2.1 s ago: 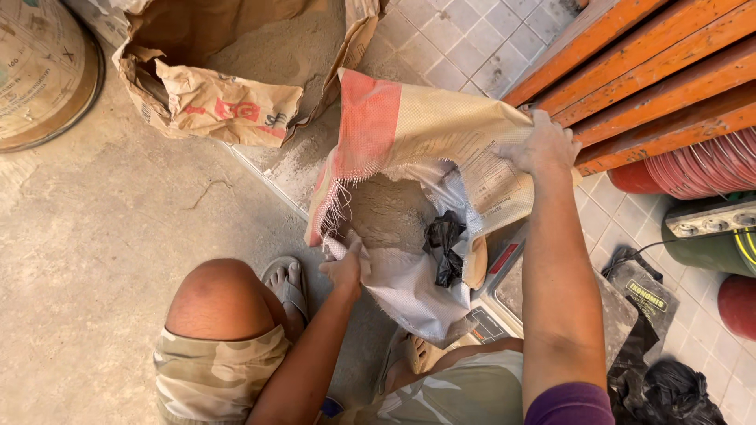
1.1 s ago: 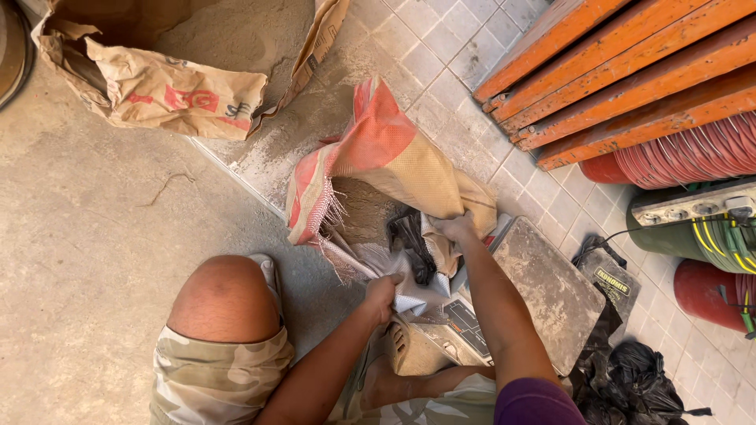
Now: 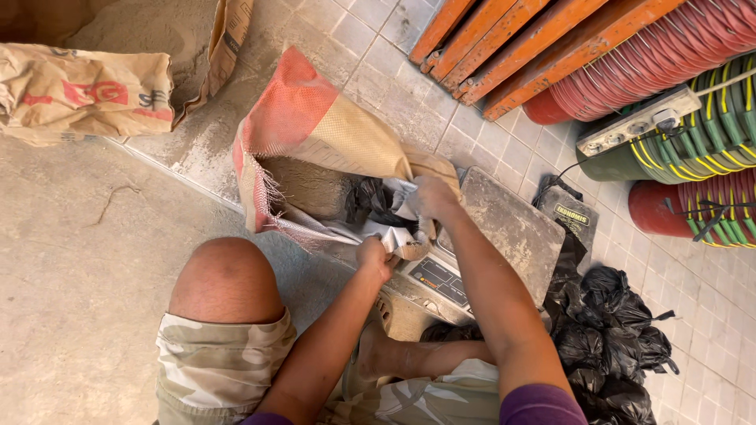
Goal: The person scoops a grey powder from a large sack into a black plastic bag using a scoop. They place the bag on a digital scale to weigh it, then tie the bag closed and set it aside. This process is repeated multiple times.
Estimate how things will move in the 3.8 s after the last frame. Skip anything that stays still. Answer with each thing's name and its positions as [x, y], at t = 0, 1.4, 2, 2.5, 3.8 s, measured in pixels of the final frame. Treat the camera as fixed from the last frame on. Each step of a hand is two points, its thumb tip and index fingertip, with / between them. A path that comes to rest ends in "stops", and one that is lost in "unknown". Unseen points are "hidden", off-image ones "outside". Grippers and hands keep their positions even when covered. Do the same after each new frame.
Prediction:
tan and red woven sack: [331, 171] [355, 159] [357, 159] [363, 167] [380, 163]
black plastic bag: [376, 203] [376, 203] [376, 203] [376, 203] [343, 179]
left hand: [383, 232]/[377, 239] [397, 235]/[399, 241] [399, 236]/[398, 243] [392, 229]/[389, 239] [331, 201]/[310, 177]
right hand: [399, 202]/[406, 196] [437, 119]/[440, 114] [434, 105]/[445, 100] [449, 104]/[464, 109] [372, 182]/[372, 173]

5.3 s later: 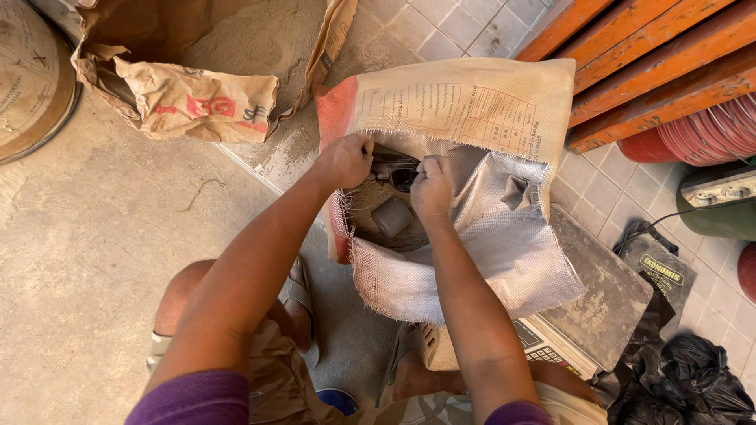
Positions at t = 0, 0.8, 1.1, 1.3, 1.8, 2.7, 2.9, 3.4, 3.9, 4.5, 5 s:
tan and red woven sack: [455, 177] [452, 169] [454, 166] [451, 168] [436, 178] [424, 165] [428, 169] stops
black plastic bag: [393, 171] [391, 144] [397, 138] [393, 139] [402, 141] [399, 152] [406, 157] [387, 173] [401, 173] [428, 166] [466, 221]
grey scoop cup: [391, 217] [391, 217] [391, 217] [391, 217] [391, 217] [391, 217] [391, 215] [375, 227] [362, 234] [409, 223] [518, 242]
left hand: [371, 155]/[370, 158] [361, 154]/[361, 150] [354, 140]/[360, 140] [360, 124]/[360, 124] [367, 127]/[376, 133] [372, 150]/[369, 155] [371, 150]/[368, 153] [350, 193]/[364, 192] [374, 181]/[389, 158] [420, 174]/[429, 146] [452, 233]/[451, 206]
right hand: [423, 171]/[419, 170] [390, 174]/[411, 143] [350, 191]/[368, 162] [360, 188]/[362, 183] [346, 204]/[349, 218] [369, 234]/[385, 222] [403, 205]/[420, 214] [383, 229]/[404, 229] [354, 247]/[365, 247] [407, 220]/[424, 217] [527, 245]/[530, 238]

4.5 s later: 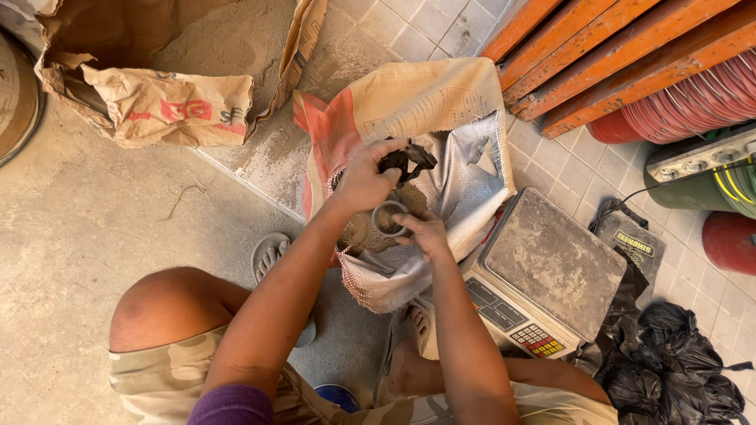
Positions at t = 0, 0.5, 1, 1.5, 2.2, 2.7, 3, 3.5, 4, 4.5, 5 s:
black plastic bag: [405, 161] [447, 213] [404, 247] [412, 271] [417, 267] [405, 270] [402, 255] [398, 233] stops
grey scoop cup: [391, 218] [496, 229] [397, 231] [432, 259] [421, 253] [434, 233] [402, 197] [423, 188] [383, 193] [374, 197] [366, 202]
left hand: [398, 170]/[405, 142] [433, 225]/[430, 199] [390, 265]/[381, 235] [395, 287]/[388, 258] [399, 293]/[396, 265] [388, 280]/[380, 256] [383, 262]/[371, 246] [366, 252]/[340, 227] [333, 223]/[314, 215] [349, 220]/[337, 208] [320, 207]/[320, 205]
right hand: [389, 215]/[406, 211] [505, 232]/[508, 225] [402, 241]/[407, 230] [426, 270]/[443, 248] [426, 274]/[430, 251] [419, 258]/[453, 229] [398, 197]/[410, 197] [403, 192]/[439, 185] [357, 202]/[392, 179] [357, 207]/[387, 185] [349, 212]/[381, 190]

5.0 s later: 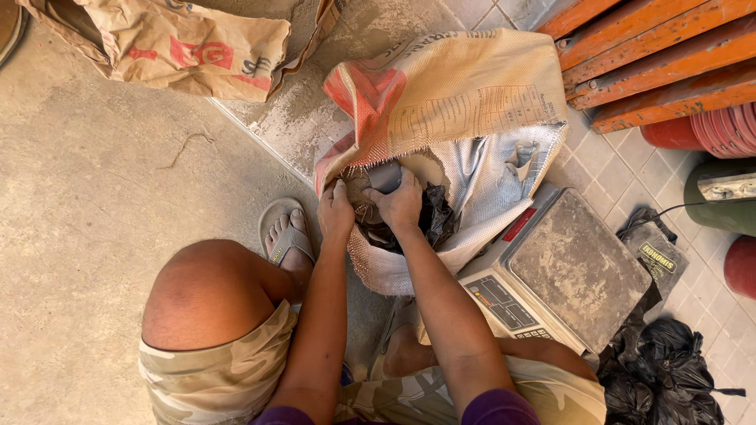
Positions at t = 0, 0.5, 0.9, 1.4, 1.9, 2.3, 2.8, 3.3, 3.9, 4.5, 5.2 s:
black plastic bag: [423, 220] [423, 220] [423, 220] [431, 233] [434, 228] [417, 228] [421, 233] stops
grey scoop cup: [385, 177] [385, 183] [397, 181] [439, 182] [452, 235] [440, 224] [434, 186] [422, 174] [402, 160] [366, 180] [390, 186]
left hand: [338, 182]/[336, 177] [352, 189]/[353, 183] [365, 193]/[363, 181] [426, 215]/[408, 193] [429, 224]/[431, 215] [425, 233]/[420, 215] [389, 210]/[382, 206] [357, 204]/[333, 194] [325, 177]/[321, 175] [340, 180]/[341, 173] [353, 180]/[343, 172]
right hand: [368, 189]/[405, 168] [364, 186]/[395, 178] [394, 183]/[419, 181] [448, 182]/[454, 182] [446, 239]/[471, 227] [434, 239]/[441, 222] [424, 182]/[454, 182] [409, 179]/[433, 174] [384, 164]/[421, 148] [350, 193]/[377, 169] [394, 189]/[404, 184]

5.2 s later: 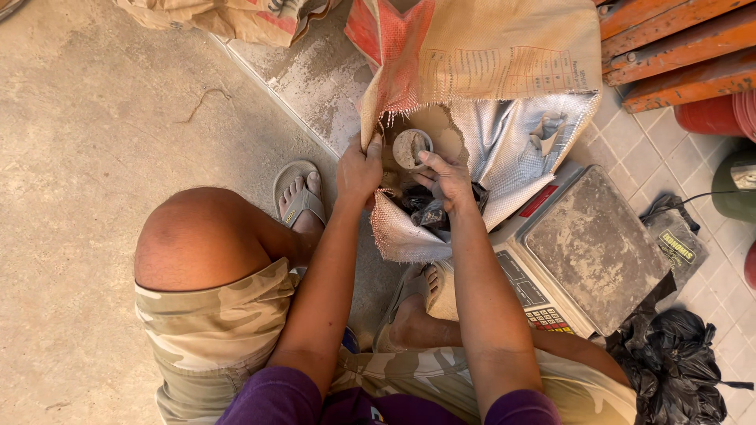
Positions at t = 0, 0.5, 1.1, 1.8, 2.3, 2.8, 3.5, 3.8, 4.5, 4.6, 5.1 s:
tan and red woven sack: [472, 106] [466, 131] [466, 131] [466, 131] [453, 117] [461, 117] [466, 105] [486, 94] [496, 93] stops
black plastic bag: [435, 207] [446, 200] [447, 193] [448, 206] stops
grey scoop cup: [412, 149] [465, 163] [463, 200] [509, 170] [449, 150] [419, 169] [420, 171] [431, 159] [422, 145] [421, 146] [455, 147]
left hand: [377, 137]/[366, 131] [459, 198]/[417, 185] [443, 202]/[449, 192] [431, 212]/[431, 205] [385, 194]/[383, 189] [357, 188]/[348, 189] [368, 179]/[371, 184] [386, 141]/[390, 143] [385, 129]/[387, 129] [381, 131]/[385, 132] [432, 169]/[413, 157]
right hand: [417, 151]/[426, 149] [472, 166]/[479, 165] [454, 220]/[480, 193] [486, 173]/[526, 180] [434, 162]/[474, 149] [402, 180]/[442, 162] [399, 178]/[439, 169] [411, 164]/[450, 160] [407, 150]/[426, 147] [410, 150]/[428, 148] [467, 148]/[467, 151]

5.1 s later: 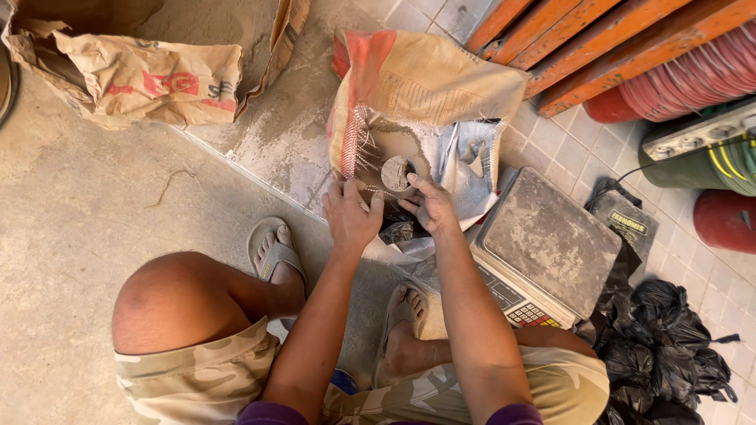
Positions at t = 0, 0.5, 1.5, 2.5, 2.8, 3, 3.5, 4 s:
black plastic bag: [399, 222] [419, 224] [393, 221] [401, 214] [401, 214] [401, 214] [401, 214] [408, 219]
grey scoop cup: [398, 175] [444, 200] [418, 207] [409, 160] [387, 154] [375, 160] [376, 173] [432, 177]
left hand: [381, 198]/[362, 191] [418, 236]/[400, 217] [384, 211]/[381, 202] [357, 185]/[328, 179] [342, 183]/[327, 173] [347, 181]/[335, 173] [352, 185]/[332, 176] [400, 197]/[369, 198]
right hand: [407, 173]/[411, 176] [451, 197]/[456, 201] [416, 223]/[425, 201] [394, 165]/[429, 157] [372, 159]/[405, 148] [359, 169]/[383, 154] [368, 174]/[381, 171] [439, 176]/[441, 177]

